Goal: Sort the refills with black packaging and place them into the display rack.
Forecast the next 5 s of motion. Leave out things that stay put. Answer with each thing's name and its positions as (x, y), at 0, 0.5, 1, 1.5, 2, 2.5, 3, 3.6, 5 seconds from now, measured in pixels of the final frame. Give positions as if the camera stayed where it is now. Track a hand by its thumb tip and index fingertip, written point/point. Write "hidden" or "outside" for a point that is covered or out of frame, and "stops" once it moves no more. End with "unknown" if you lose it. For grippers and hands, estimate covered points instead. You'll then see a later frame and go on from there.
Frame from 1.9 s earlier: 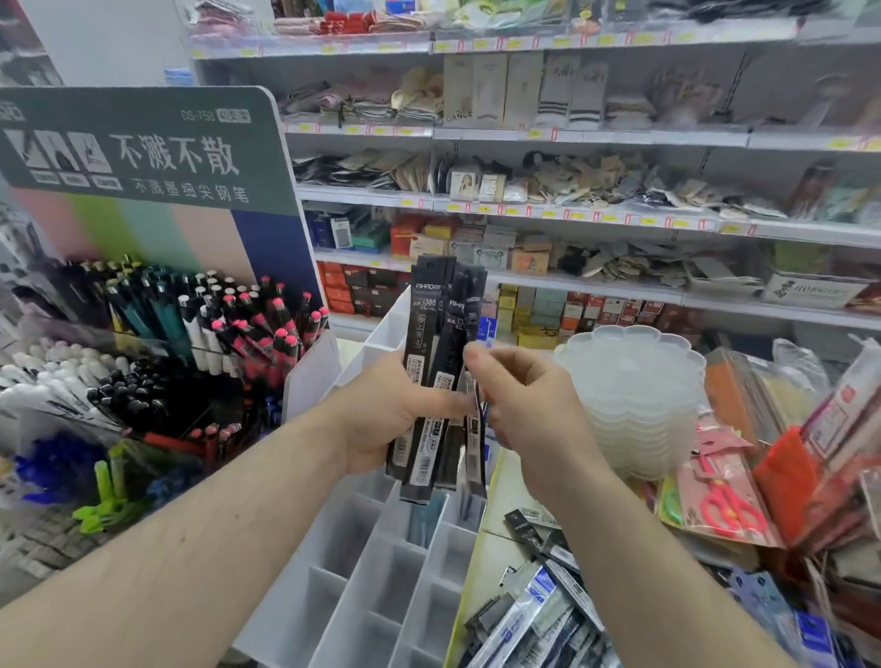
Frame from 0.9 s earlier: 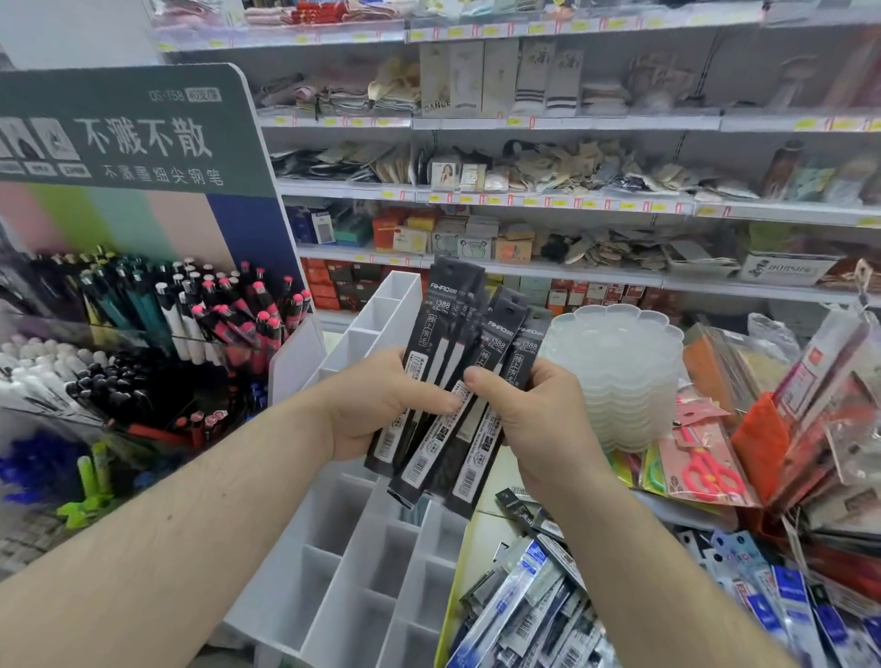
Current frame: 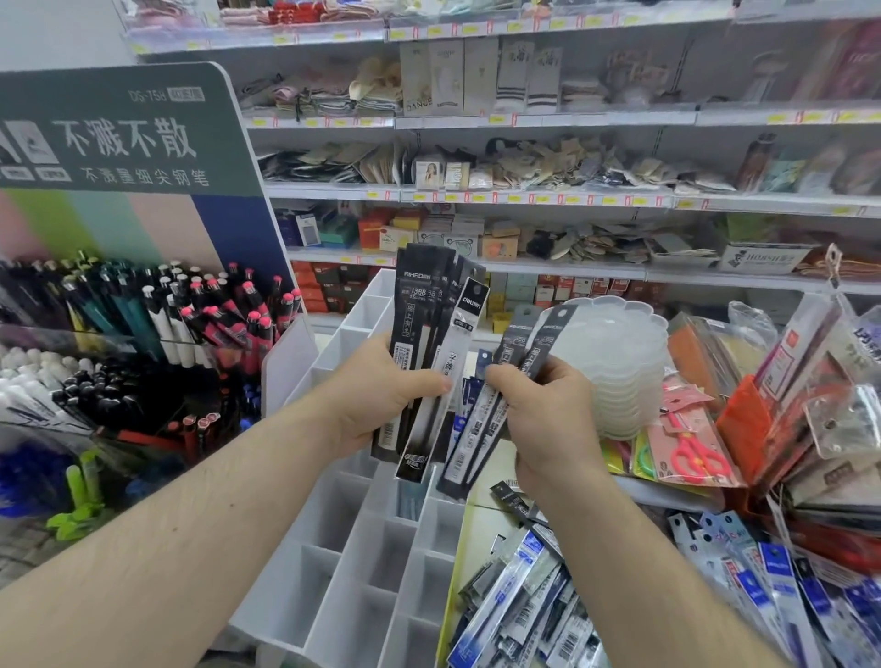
bunch of packaged pen refills: (424, 361) (433, 364) (417, 350) (349, 300) (345, 306) (388, 324) (356, 299) (333, 298) (404, 334)
black refill packs: (502, 399) (482, 364) (466, 373) (534, 298) (424, 297) (425, 293) (425, 287) (425, 287) hidden
white refill pack with black ends: (443, 379) (457, 353) (453, 330) (377, 297) (375, 303) (428, 336) (528, 312) (480, 230) (391, 221)
black and grey refill pack: hidden hidden hidden hidden hidden hidden (381, 281) (356, 288) (498, 321)
left hand: (445, 389)/(452, 358) (463, 408)/(471, 364) (447, 392)/(450, 361) (392, 306)/(382, 298) (387, 318)/(388, 300) (436, 354)/(438, 322) (395, 312)/(397, 296) (369, 312)/(360, 286) (435, 353)/(445, 332)
right hand: (485, 374)/(483, 363) (471, 319)/(443, 351) (469, 357)/(466, 349) (530, 292)/(528, 297) (419, 306)/(419, 318) (465, 278)/(457, 309) (533, 303)/(529, 314) (487, 226)/(479, 251) (484, 298)/(474, 303)

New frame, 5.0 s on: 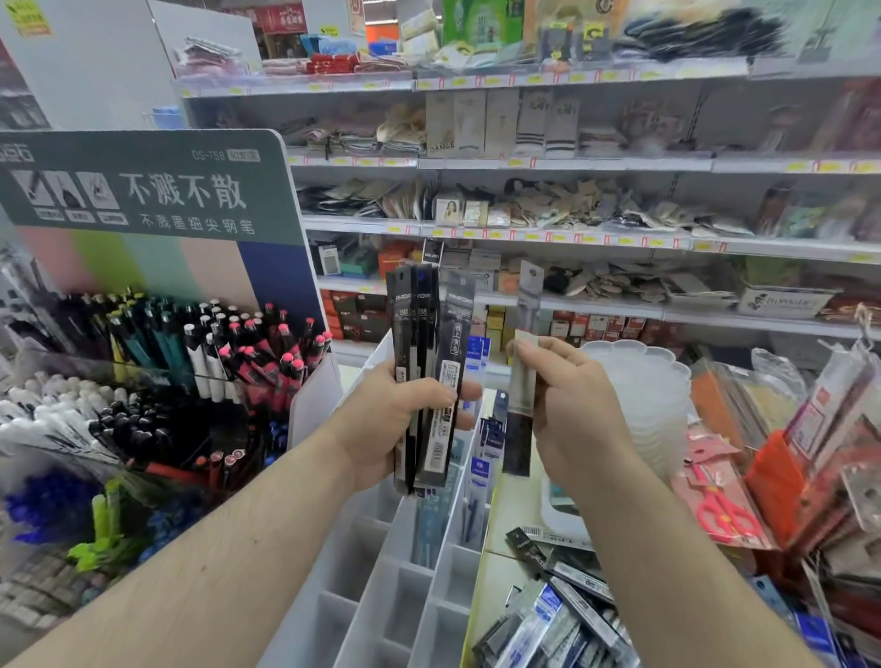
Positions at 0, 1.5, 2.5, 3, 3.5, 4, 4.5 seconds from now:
bunch of packaged pen refills: (429, 379) (374, 347) (452, 401) (455, 402) (445, 396) (443, 398) (436, 378)
black and grey refill pack: (523, 369) (445, 335) hidden hidden hidden hidden hidden
black refill packs: hidden hidden hidden (489, 400) (520, 389) (486, 400) (496, 396)
left hand: (460, 399)/(470, 378) (420, 352)/(413, 339) (474, 430)/(492, 398) (466, 428)/(480, 400) (466, 416)/(464, 391) (467, 420)/(469, 392) (457, 393)/(458, 364)
right hand: (509, 346)/(499, 351) (432, 353)/(438, 367) (463, 385)/(488, 368) (479, 390)/(473, 382) (506, 391)/(498, 369) (489, 378)/(486, 388) (509, 371)/(503, 379)

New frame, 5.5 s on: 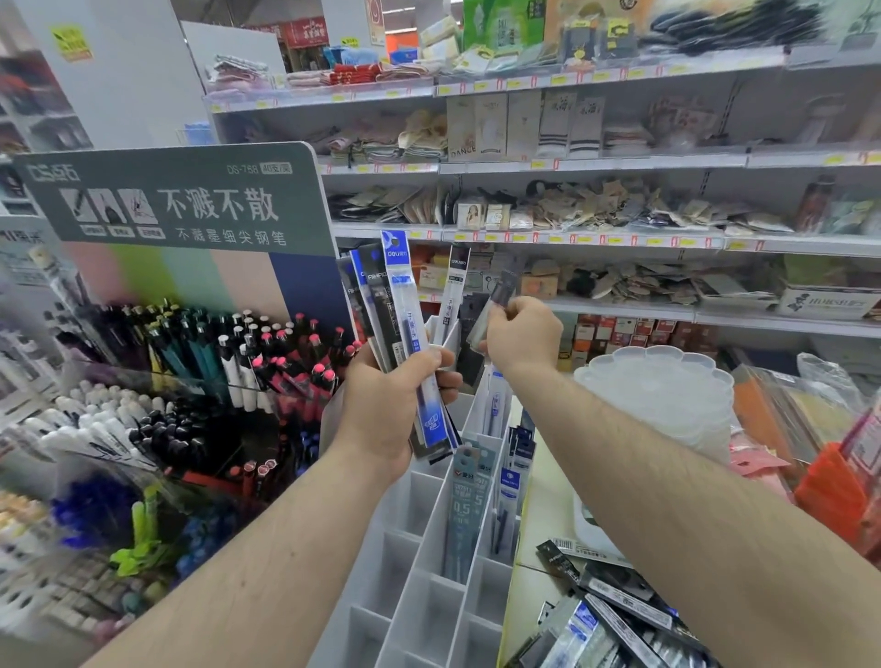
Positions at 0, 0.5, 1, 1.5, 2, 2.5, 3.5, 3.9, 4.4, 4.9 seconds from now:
bunch of packaged pen refills: (402, 347) (410, 348) (417, 350) (467, 398) (412, 359) (424, 363) (477, 404) (481, 408) (475, 406) (472, 393)
blue refill pack: (414, 337) (419, 337) (427, 340) (493, 390) (600, 324) (501, 390) hidden hidden hidden hidden
black refill packs: hidden hidden hidden hidden (415, 356) (434, 359) (581, 399) (561, 404) (532, 402) (516, 396)
left hand: (433, 349)/(440, 338) (436, 347)/(441, 337) (444, 350)/(442, 334) (528, 411)/(514, 389) (434, 353)/(441, 341) (461, 361)/(454, 348) (501, 410)/(509, 391) (515, 418)/(513, 388) (506, 397)/(510, 390) (505, 417)/(496, 379)
right hand: (492, 298)/(490, 317) (468, 353)/(470, 358) (466, 358)/(465, 361) (487, 357)/(494, 363) (610, 312)/(598, 333) (498, 396)/(502, 410) (576, 376)/(579, 375) (510, 386)/(516, 396) (524, 372)/(523, 378) (517, 375)/(481, 362)

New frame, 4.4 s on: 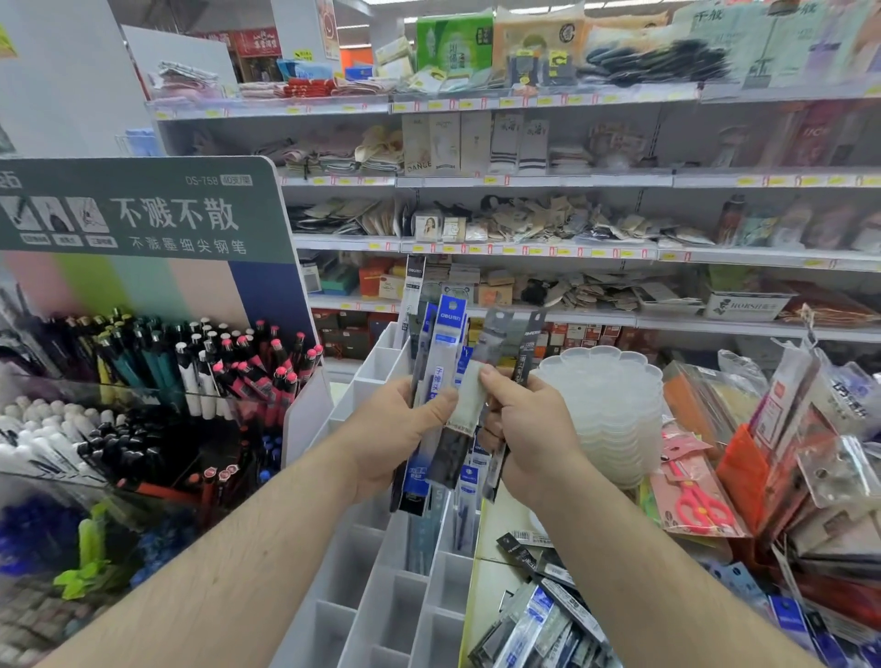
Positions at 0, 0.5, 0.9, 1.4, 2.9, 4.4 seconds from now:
bunch of packaged pen refills: (432, 402) (429, 391) (389, 364) (370, 358) (430, 403) (414, 392)
black refill packs: (485, 397) (470, 390) (490, 359) (452, 330) hidden hidden
left hand: (460, 392)/(464, 387) (460, 411)/(452, 377) (432, 366)/(420, 359) (409, 349)/(397, 347) (459, 406)/(463, 385) (455, 406)/(445, 389)
right hand: (477, 369)/(476, 375) (470, 372)/(436, 361) (490, 349)/(475, 349) (450, 329)/(450, 333) (469, 369)/(458, 372) (484, 360)/(456, 364)

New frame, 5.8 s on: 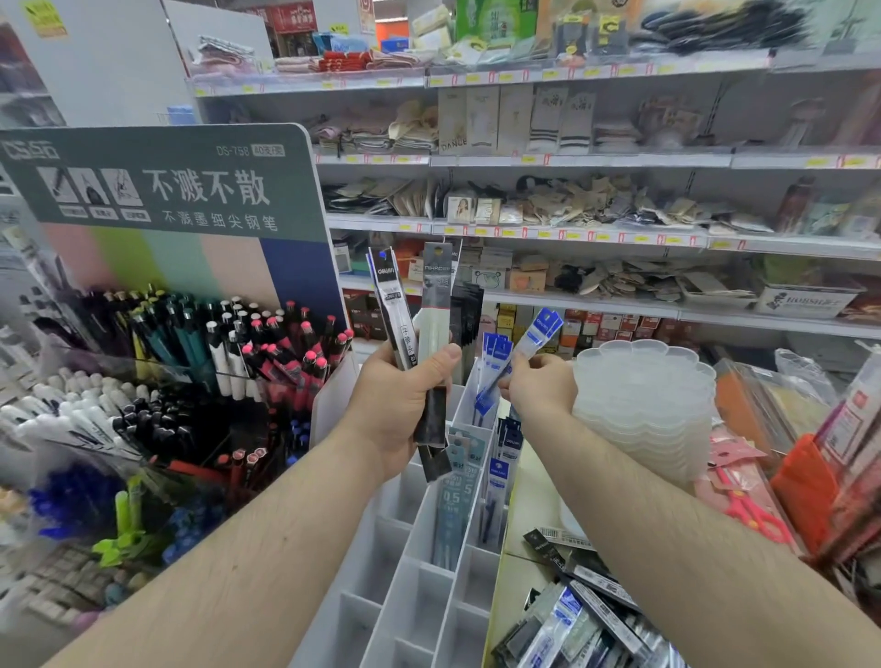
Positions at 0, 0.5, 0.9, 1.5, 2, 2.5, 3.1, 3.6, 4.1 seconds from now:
bunch of packaged pen refills: (420, 358) (428, 358) (447, 384) (457, 391) (464, 412) (456, 390) (453, 385) stops
blue refill packs: (518, 361) (492, 377) (492, 373) (492, 365) stops
black and grey refill packs: (435, 344) (441, 349) (472, 370) (542, 372) (521, 355) (664, 323) (565, 352) (574, 358) (497, 381)
white refill pack with black ends: (396, 317) (407, 321) (449, 356) (466, 385) hidden hidden (454, 386) stops
left hand: (454, 349)/(448, 341) (462, 356)/(459, 347) (490, 364)/(486, 382) (474, 369)/(497, 369) (497, 410)/(507, 403) (476, 383)/(487, 387) (514, 413)/(499, 390) (496, 397)/(490, 387) (496, 386)/(500, 382)
right hand: (513, 347)/(510, 362) (481, 395)/(490, 409) (476, 338)/(465, 360) (494, 367)/(501, 371) (485, 363)/(488, 360) (661, 286)/(670, 290) (541, 326)/(539, 335) (545, 300)/(528, 328) (496, 357)/(468, 357)

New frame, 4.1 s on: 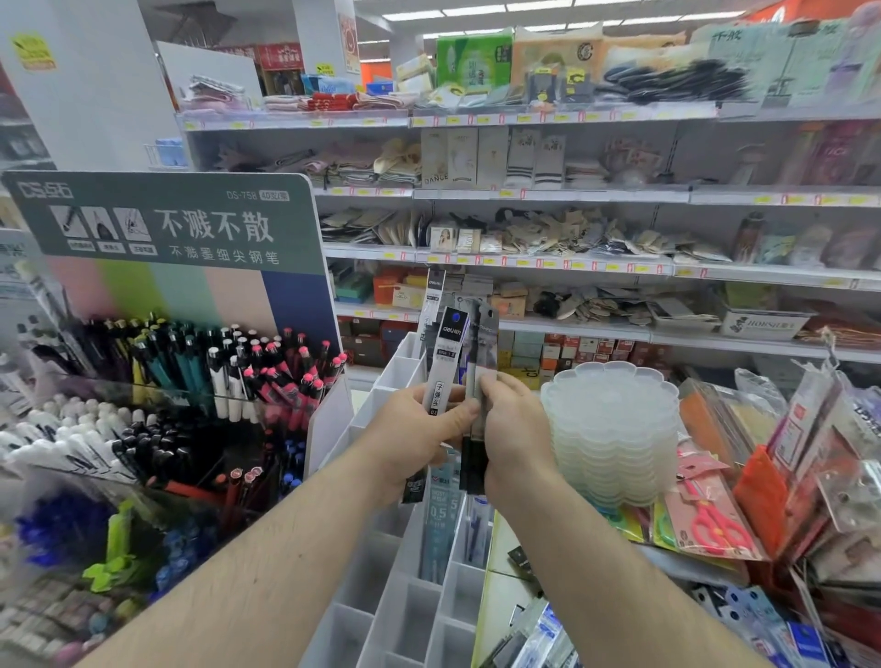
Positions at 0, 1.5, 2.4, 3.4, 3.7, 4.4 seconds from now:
bunch of packaged pen refills: (435, 399) (389, 375) hidden hidden hidden hidden
black and grey refill packs: (479, 399) (448, 353) (445, 346) stops
white refill pack with black ends: (435, 399) (392, 375) (521, 329) (437, 303) (435, 291) (435, 291)
blue refill pack: hidden hidden (384, 376) (401, 384) (429, 384) (490, 377)
left hand: (479, 404)/(482, 401) (420, 353)/(435, 361) (396, 361)/(427, 350) (412, 379)/(457, 366) (432, 380)/(473, 395) (436, 375)/(457, 381)
right hand: (478, 378)/(453, 378) (440, 375)/(438, 381) (534, 314)/(535, 320) (436, 301)/(428, 302) (422, 364)/(422, 367) (488, 369)/(493, 390)

